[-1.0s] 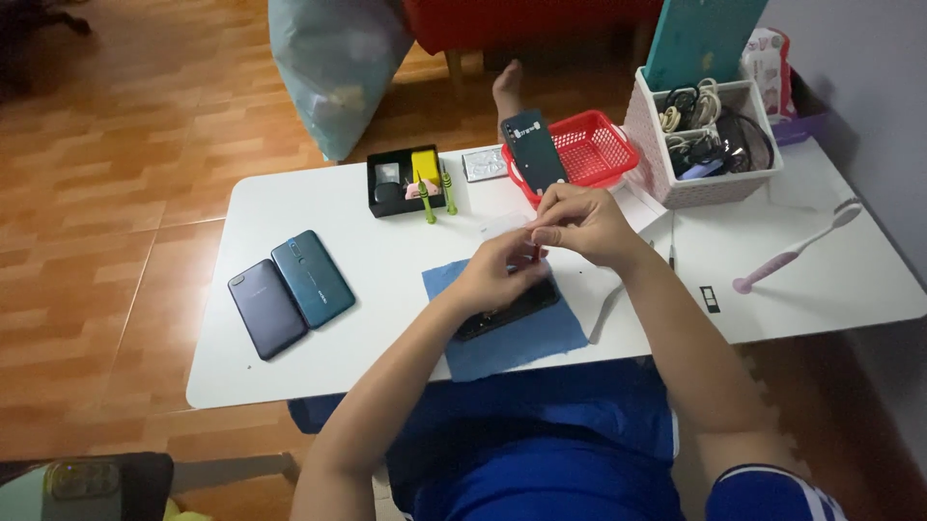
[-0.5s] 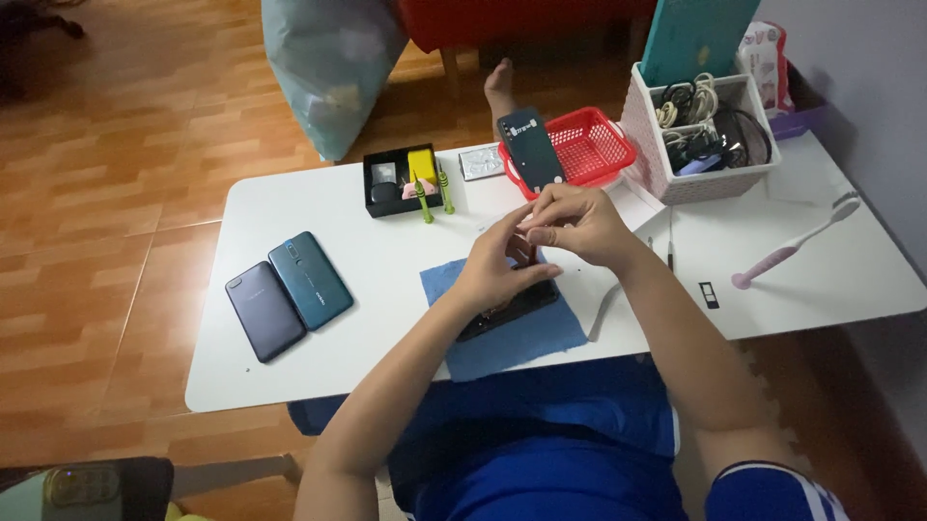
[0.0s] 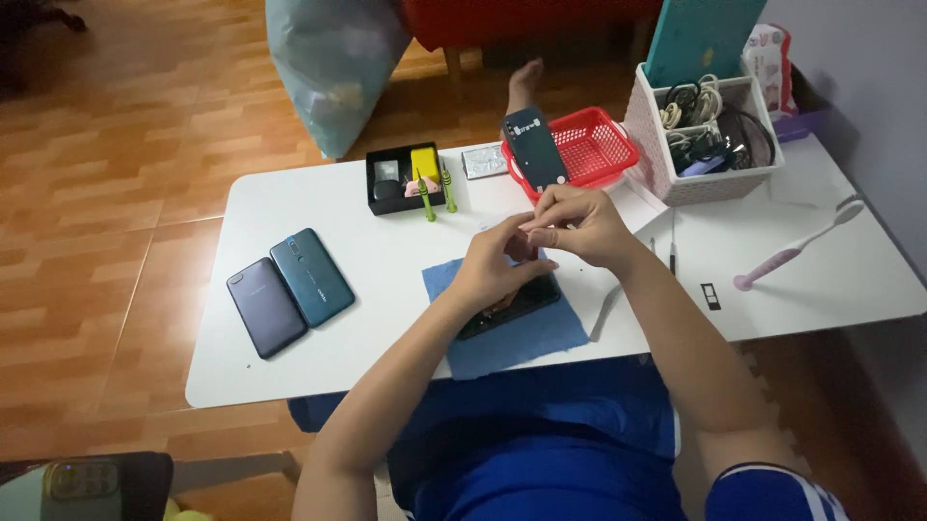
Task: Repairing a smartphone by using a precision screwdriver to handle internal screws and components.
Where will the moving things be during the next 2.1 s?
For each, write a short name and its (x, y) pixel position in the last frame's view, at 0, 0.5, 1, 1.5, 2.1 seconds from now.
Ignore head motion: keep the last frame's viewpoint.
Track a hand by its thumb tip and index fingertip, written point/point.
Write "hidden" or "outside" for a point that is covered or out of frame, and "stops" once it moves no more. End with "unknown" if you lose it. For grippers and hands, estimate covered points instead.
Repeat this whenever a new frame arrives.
red precision screwdriver: (535, 245) (542, 224) (527, 221) stops
left hand: (559, 270)/(540, 219) (494, 222)/(498, 195) (491, 222)/(495, 217) stops
right hand: (523, 237)/(525, 230) (528, 212)/(533, 223) (512, 217)/(518, 222) stops

